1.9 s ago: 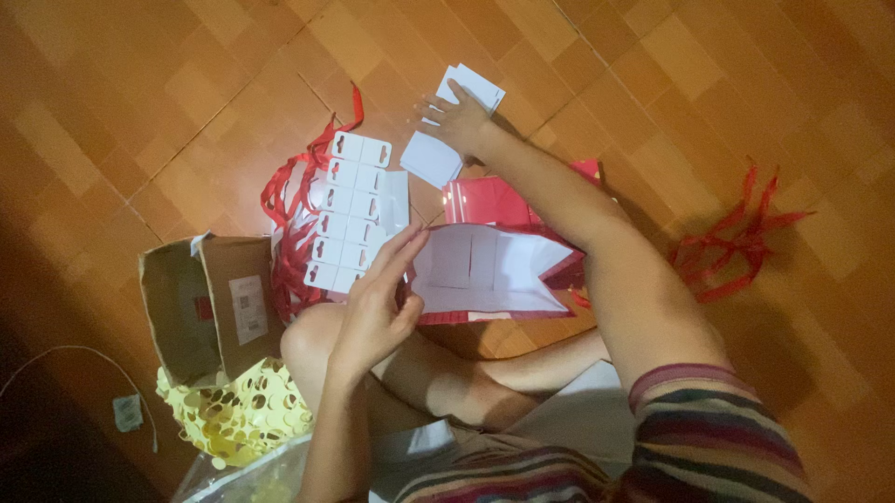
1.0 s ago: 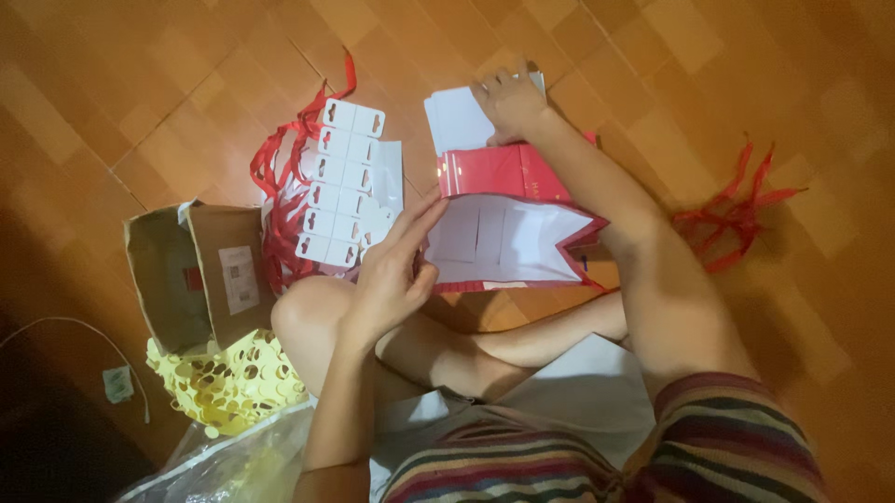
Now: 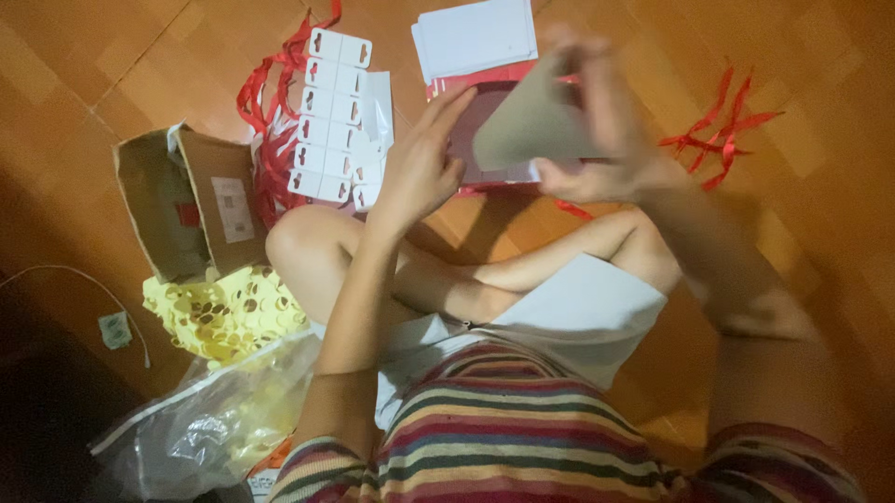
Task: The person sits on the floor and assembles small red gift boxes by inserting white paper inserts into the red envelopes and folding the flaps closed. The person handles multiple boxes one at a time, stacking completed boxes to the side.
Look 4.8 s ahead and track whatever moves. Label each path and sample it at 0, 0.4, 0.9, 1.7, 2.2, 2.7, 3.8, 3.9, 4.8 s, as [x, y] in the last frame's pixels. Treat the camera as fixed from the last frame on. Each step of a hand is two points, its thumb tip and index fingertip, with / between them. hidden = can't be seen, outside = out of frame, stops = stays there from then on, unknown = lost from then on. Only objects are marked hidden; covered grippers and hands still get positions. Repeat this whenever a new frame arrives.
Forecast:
red gift bag with gold hearts: [503, 140] [529, 156] [530, 173] [525, 186] [517, 184] [512, 161] [513, 126] [519, 112] [496, 131]
white paper insert: [531, 119] [500, 155] [496, 171] hidden hidden hidden hidden hidden hidden
left hand: [450, 165]/[469, 89] [459, 195]/[478, 121] [451, 204]/[471, 145] [451, 203]/[463, 136] [444, 196]/[450, 129] [434, 178]/[431, 113] [468, 170]/[461, 129] [471, 163]/[466, 127] [468, 168]/[467, 164]
right hand: [539, 162]/[570, 45] [533, 196]/[524, 139] [511, 186]/[499, 152] [498, 186]/[475, 150] [477, 191]/[459, 166] [534, 159]/[526, 127] [535, 169]/[556, 124] [535, 158]/[549, 123] [530, 151]/[525, 145]

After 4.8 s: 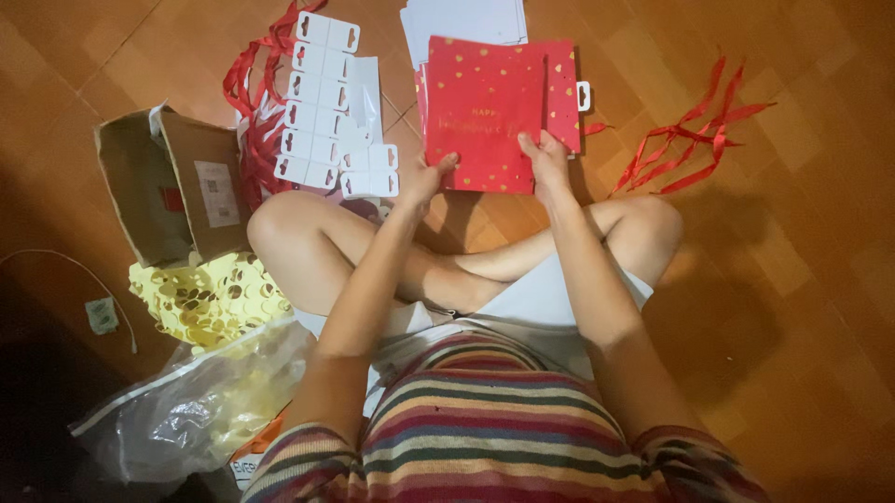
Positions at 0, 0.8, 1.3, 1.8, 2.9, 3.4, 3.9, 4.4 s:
red gift bag with gold hearts: [485, 115] outside [587, 1] stops
red gift bag with gold hearts and white hang tag: [559, 98] [559, 98] [502, 104] [496, 109] [530, 148] [508, 109] [505, 106] [448, 116]
left hand: [457, 153]/[456, 148] [476, 159]/[472, 108] [477, 178]/[478, 129] [480, 180]/[477, 133] [447, 127]/[450, 122] [488, 158]/[503, 135] [496, 169]/[515, 137] [429, 148]/[435, 138]
right hand: [521, 136]/[515, 129] outside [574, 99]/[582, 82] [542, 106]/[548, 92] [556, 118]/[527, 111] [509, 112]/[487, 108] [493, 153]/[487, 147] [541, 146]/[528, 152]

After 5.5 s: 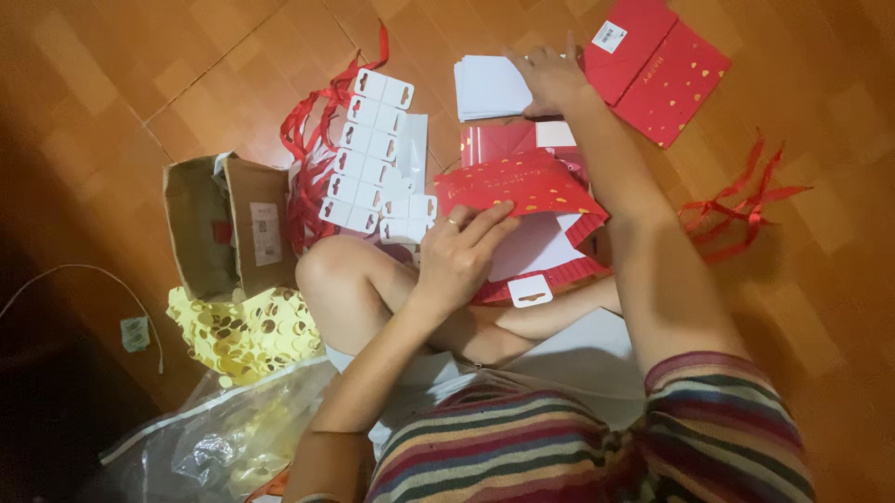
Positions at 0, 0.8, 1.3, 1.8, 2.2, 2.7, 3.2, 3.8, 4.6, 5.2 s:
red gift bag with gold hearts and white hang tag: [520, 221] [513, 218] [512, 216] [526, 238] [542, 259] [528, 214] [525, 208] [535, 231] [545, 220] [523, 204]
white paper insert: [506, 87] [506, 90] [502, 85] [703, 129] [528, 239] [522, 225] [496, 207] hidden hidden hidden
left hand: [487, 241]/[509, 219] [486, 241]/[509, 220] [487, 240]/[510, 217] [495, 231]/[519, 211] [464, 260]/[497, 214] [471, 266]/[518, 227] [460, 247]/[509, 205] [467, 245]/[520, 199] [487, 211]/[477, 160] [478, 244]/[476, 183]
right hand: [529, 119]/[509, 51] [531, 128]/[528, 54] [529, 101]/[534, 71] [630, 177]/[636, 155] [592, 244]/[582, 232] [505, 164]/[500, 147] [506, 164]/[498, 149] [494, 225]/[473, 202] [596, 213]/[579, 183] [555, 220]/[557, 197]

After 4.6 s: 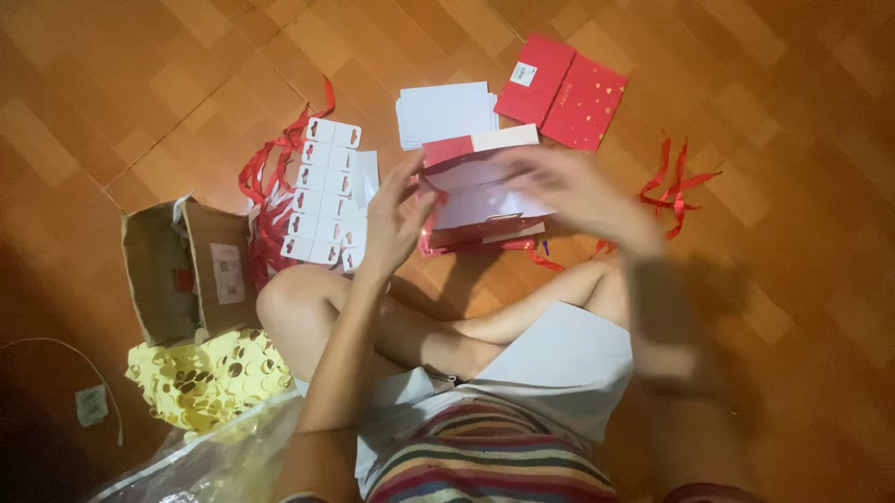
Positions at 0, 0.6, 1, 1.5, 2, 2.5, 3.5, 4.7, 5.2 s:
red gift bag with gold hearts and white hang tag: [482, 193] [472, 205] [466, 175] [464, 184] [533, 67] [588, 90] [571, 102] stops
cream and red gift bag with pink picture: [478, 142] [478, 142] [478, 142] [478, 142] [478, 142] [478, 142] [491, 192] [482, 205] [477, 214]
left hand: [436, 198]/[421, 156] [437, 244]/[429, 190] [434, 211]/[420, 204] [428, 205]/[419, 194] [440, 114]/[443, 93] [475, 125]/[483, 94] [514, 200]/[498, 187] [445, 226]/[462, 196] [449, 248]/[458, 229]
right hand: [528, 190]/[511, 169] [507, 223]/[507, 206] [495, 201]/[504, 177] [501, 199]/[514, 189] [558, 122]/[559, 110] [614, 120]/[611, 119] [519, 217]/[524, 207] [466, 249]/[480, 236] [512, 112]/[511, 122]

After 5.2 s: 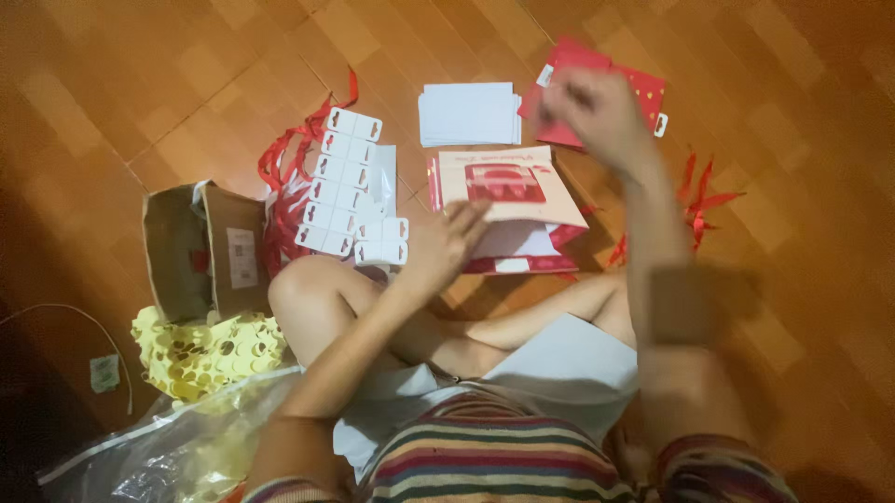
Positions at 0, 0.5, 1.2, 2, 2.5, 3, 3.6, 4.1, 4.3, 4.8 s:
cream and red gift bag with pink picture: [506, 203] [488, 193] [501, 193] [511, 211] [524, 199] [521, 215] [521, 214] [513, 204] [516, 203] [504, 186]
white paper insert: [470, 113] [462, 107] [567, 115] [497, 213] [493, 219] hidden hidden hidden hidden hidden
left hand: [470, 238]/[480, 219] [475, 259]/[481, 244] [472, 245]/[488, 206] [457, 234]/[477, 183] [458, 211]/[495, 170] [451, 214]/[487, 173] [458, 208]/[486, 174] [477, 240]/[432, 145] [469, 236]/[455, 157] [462, 218]/[459, 185]
right hand: [547, 104]/[544, 115] [479, 142]/[468, 77] [567, 138]/[579, 114] [541, 228]/[540, 221] [486, 185]/[484, 178] [488, 223]/[485, 198] [491, 239]/[482, 208] [639, 203]/[640, 148] [563, 249]/[600, 172] [524, 219]/[532, 207]

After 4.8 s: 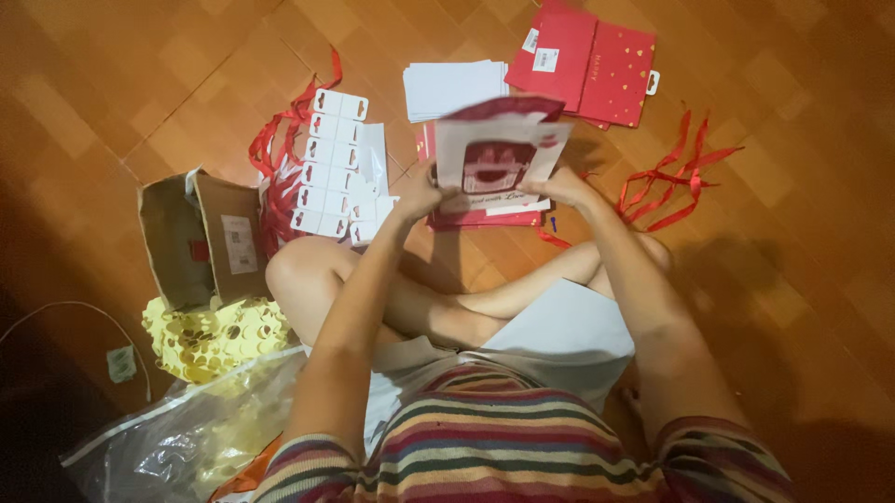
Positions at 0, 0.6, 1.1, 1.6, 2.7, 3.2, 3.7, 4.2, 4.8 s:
cream and red gift bag with pink picture: [499, 156] [469, 112] [555, 96] [615, 68] stops
cream and red gift bag with pink picture: [496, 208] [496, 208] [496, 208] [496, 208] [469, 180] [444, 187] [448, 186] [394, 85] [367, 81]
left hand: [459, 193]/[454, 160] [434, 164]/[425, 160] [483, 212]/[496, 196] [465, 212]/[471, 193] [487, 208]/[485, 188] [510, 242]/[519, 214] [435, 161]/[439, 151] [458, 200]/[465, 188] [424, 202]/[417, 180]
right hand: [522, 189]/[530, 177] [516, 162]/[539, 135] [547, 142]/[553, 137] [599, 120]/[596, 118] [504, 212]/[502, 212] [474, 186]/[473, 170] [497, 165]/[490, 172] [480, 124]/[471, 70] [482, 116]/[468, 63]

